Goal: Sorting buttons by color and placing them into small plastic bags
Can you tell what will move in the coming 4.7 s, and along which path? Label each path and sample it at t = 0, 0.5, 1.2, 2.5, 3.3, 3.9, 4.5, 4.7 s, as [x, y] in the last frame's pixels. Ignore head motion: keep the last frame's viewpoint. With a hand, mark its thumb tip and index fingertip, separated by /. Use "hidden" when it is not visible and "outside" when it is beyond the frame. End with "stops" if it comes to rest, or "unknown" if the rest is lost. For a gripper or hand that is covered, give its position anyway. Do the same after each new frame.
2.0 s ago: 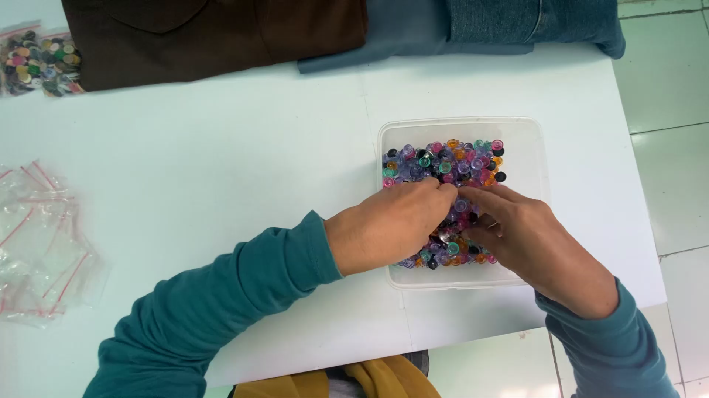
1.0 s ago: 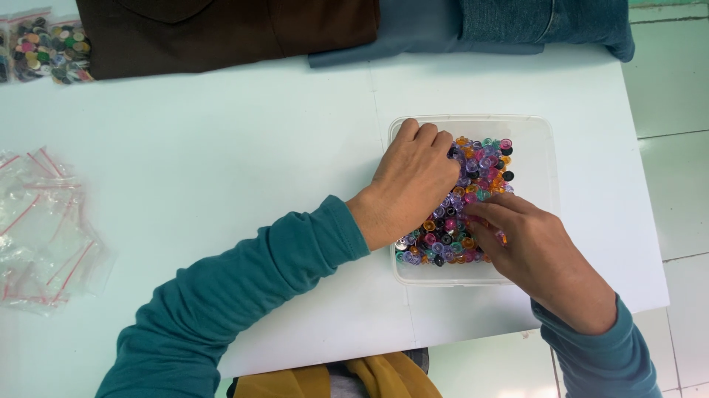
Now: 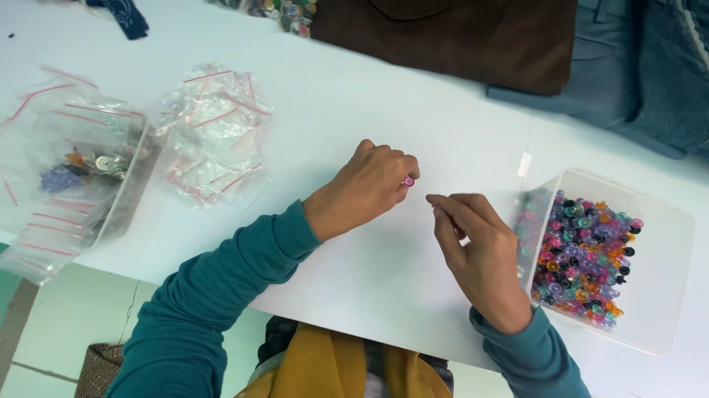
pink button: [409, 181] [393, 173] hidden [389, 173] stops
pink button: hidden hidden hidden hidden hidden [408, 195] [388, 190] [390, 189]
pink button: hidden hidden hidden hidden hidden [466, 216] [407, 195] [407, 194]
left hand: [404, 183]/[410, 176] [385, 174]/[390, 167] [448, 175]/[457, 167] [547, 217]/[552, 220] [544, 225]/[556, 233] [403, 189]/[393, 190] [388, 194]/[377, 182] [388, 194]/[377, 182]
right hand: [443, 210]/[432, 203] [417, 180]/[409, 172] [480, 199]/[475, 177] [563, 250]/[565, 240] [582, 247]/[590, 238] [466, 226]/[471, 217] [406, 199]/[410, 191] [407, 199]/[412, 191]

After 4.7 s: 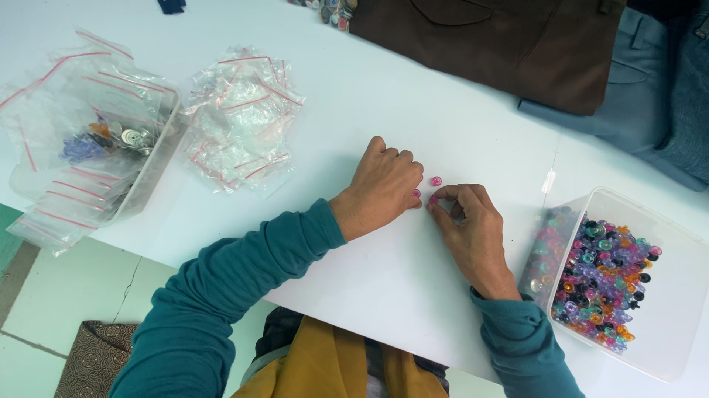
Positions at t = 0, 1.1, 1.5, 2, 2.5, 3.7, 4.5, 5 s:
pink button: hidden hidden hidden hidden [451, 210] [408, 210] stops
pink button: hidden hidden hidden hidden [482, 248] [428, 216] stops
left hand: [415, 199]/[404, 185] [591, 227]/[586, 241] [579, 227]/[576, 237] [616, 195]/[607, 220] [451, 206]/[437, 210] [410, 201]/[412, 195] [574, 240]/[580, 243] [569, 239]/[570, 242]
right hand: [434, 205]/[439, 198] [589, 264]/[588, 249] [569, 266]/[574, 255] [586, 257]/[593, 247] [487, 257]/[494, 241] [440, 228]/[442, 212] [590, 269]/[590, 259] [582, 264]/[586, 248]

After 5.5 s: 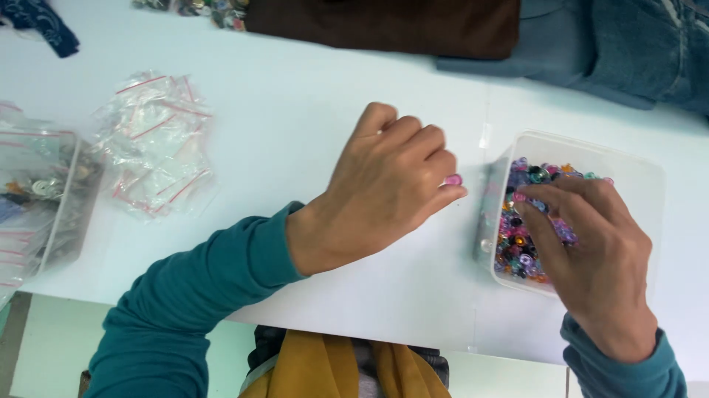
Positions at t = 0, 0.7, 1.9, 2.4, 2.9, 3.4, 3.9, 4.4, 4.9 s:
pink button: [452, 180] [338, 216] hidden [335, 211] stops
pink button: [518, 198] [366, 218] hidden hidden hidden hidden [366, 213] stops
pink button: hidden hidden hidden hidden hidden [460, 241] [362, 234] stops
left hand: [463, 189]/[434, 173] [340, 211]/[313, 220] [500, 201]/[499, 221] [507, 204]/[509, 207] [510, 202]/[514, 203] [361, 192]/[362, 219] [301, 226]/[308, 240] [297, 227]/[285, 236] [165, 227]/[165, 218]
right hand: [525, 208]/[528, 188] [360, 221]/[358, 209] [536, 228]/[538, 217] [530, 237]/[529, 225] [533, 230]/[536, 221] [455, 249]/[461, 236] [359, 240]/[355, 228] [346, 234]/[340, 218] [186, 189]/[170, 163]

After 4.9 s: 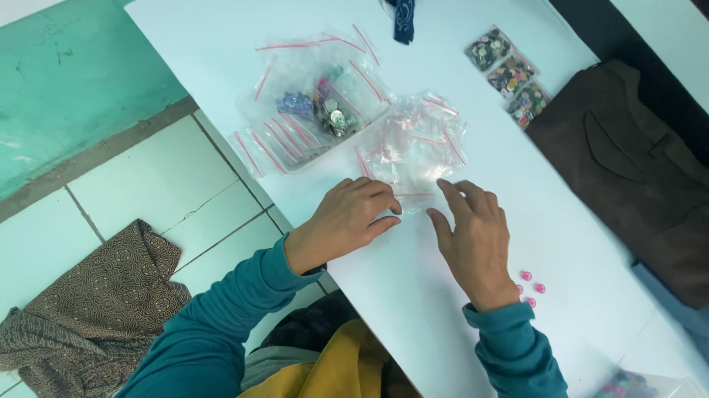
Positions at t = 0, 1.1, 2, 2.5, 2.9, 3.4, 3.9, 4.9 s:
pink button: [539, 287] [539, 287] [539, 287] [539, 287] [539, 287] [539, 287] [549, 284] [571, 276]
small clear zip bag: [412, 199] [507, 241] [552, 291] [563, 297] [544, 293] [553, 270] [545, 253] [545, 258]
left hand: [395, 220]/[396, 212] [522, 229]/[536, 239] [566, 287]/[553, 285] [574, 284]/[556, 293] [543, 323]/[580, 288] [558, 302]/[583, 269] [549, 282]/[574, 247] [550, 286]/[575, 252]
right hand: [434, 210]/[443, 187] [498, 292]/[499, 273] [557, 313]/[574, 299] [549, 307]/[557, 308] [562, 318]/[561, 319] [591, 318]/[589, 304] [531, 279]/[539, 278] [568, 277]/[574, 268]

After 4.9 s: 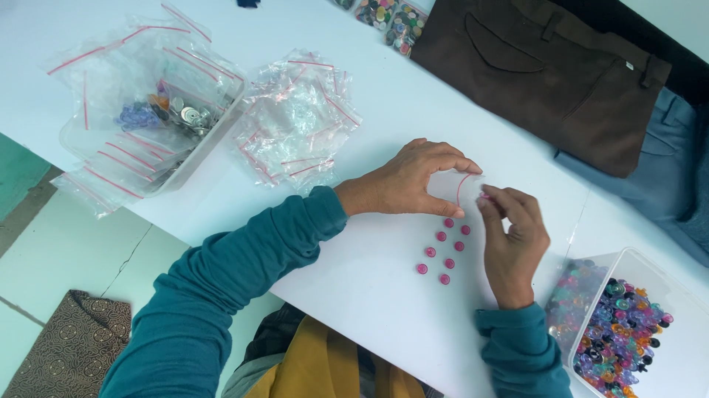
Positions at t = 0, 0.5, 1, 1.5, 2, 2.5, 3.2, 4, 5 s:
pink button: [449, 222] [449, 222] [449, 222] [448, 220] [484, 208] hidden hidden hidden hidden
pink button: [441, 235] [441, 235] [441, 235] [441, 235] [441, 235] [441, 235] [441, 235] [473, 219] hidden
small clear zip bag: [455, 189] [462, 200] [459, 184] [455, 178] [457, 186] [460, 199] [459, 186] [459, 191] [460, 204]
left hand: [464, 217]/[479, 173] [470, 234]/[489, 183] [469, 217]/[483, 165] [465, 211]/[479, 160] [465, 219]/[481, 169] [468, 230]/[485, 182] [467, 217]/[486, 168] [468, 222]/[486, 172] [465, 234]/[487, 191]
right hand: [483, 200]/[485, 189] [490, 213]/[501, 195] [504, 207]/[505, 195] [446, 226]/[447, 213] [483, 210]/[488, 198] [491, 212]/[495, 195] [491, 219]/[494, 203] [470, 224]/[478, 214] [489, 219]/[499, 203]

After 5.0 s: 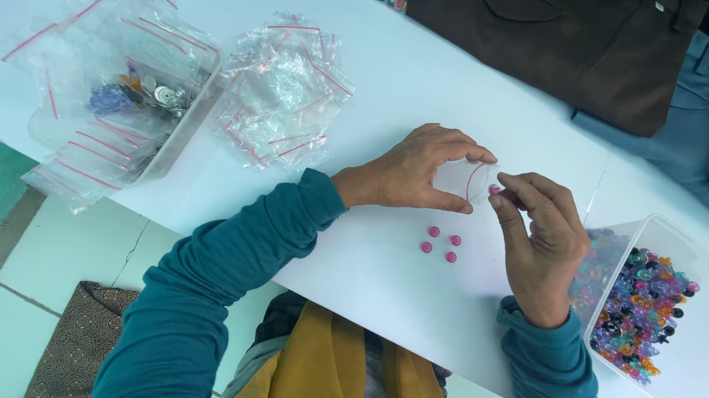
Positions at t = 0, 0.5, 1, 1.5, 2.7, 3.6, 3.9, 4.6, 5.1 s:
pink button: [433, 231] [433, 231] [427, 231] [503, 200] hidden hidden hidden hidden hidden
pink button: [455, 240] [472, 230] [490, 219] [511, 207] hidden hidden hidden hidden hidden
pink button: [427, 247] [427, 247] [427, 247] [427, 247] [427, 247] [506, 205] hidden hidden hidden
pink button: [451, 256] [451, 256] [451, 256] [451, 256] [452, 257] [511, 211] [517, 209] hidden hidden
small clear zip bag: [464, 180] [459, 152] [461, 159] [467, 183] [463, 153] [471, 188] [472, 190] [458, 176] [481, 178]
left hand: [470, 212]/[493, 164] [469, 184]/[486, 132] [472, 193]/[488, 137] [473, 218]/[496, 167] [474, 188]/[495, 128] [475, 224]/[500, 171] [475, 225]/[501, 173] [466, 164]/[449, 181] [465, 214]/[489, 165]
right hand: [495, 196]/[506, 178] [458, 241]/[460, 216] [428, 234]/[423, 223] [499, 208]/[510, 192] [437, 268]/[436, 237] [500, 213]/[515, 199] [506, 209]/[522, 196] [480, 195]/[492, 166] [477, 193]/[480, 194]

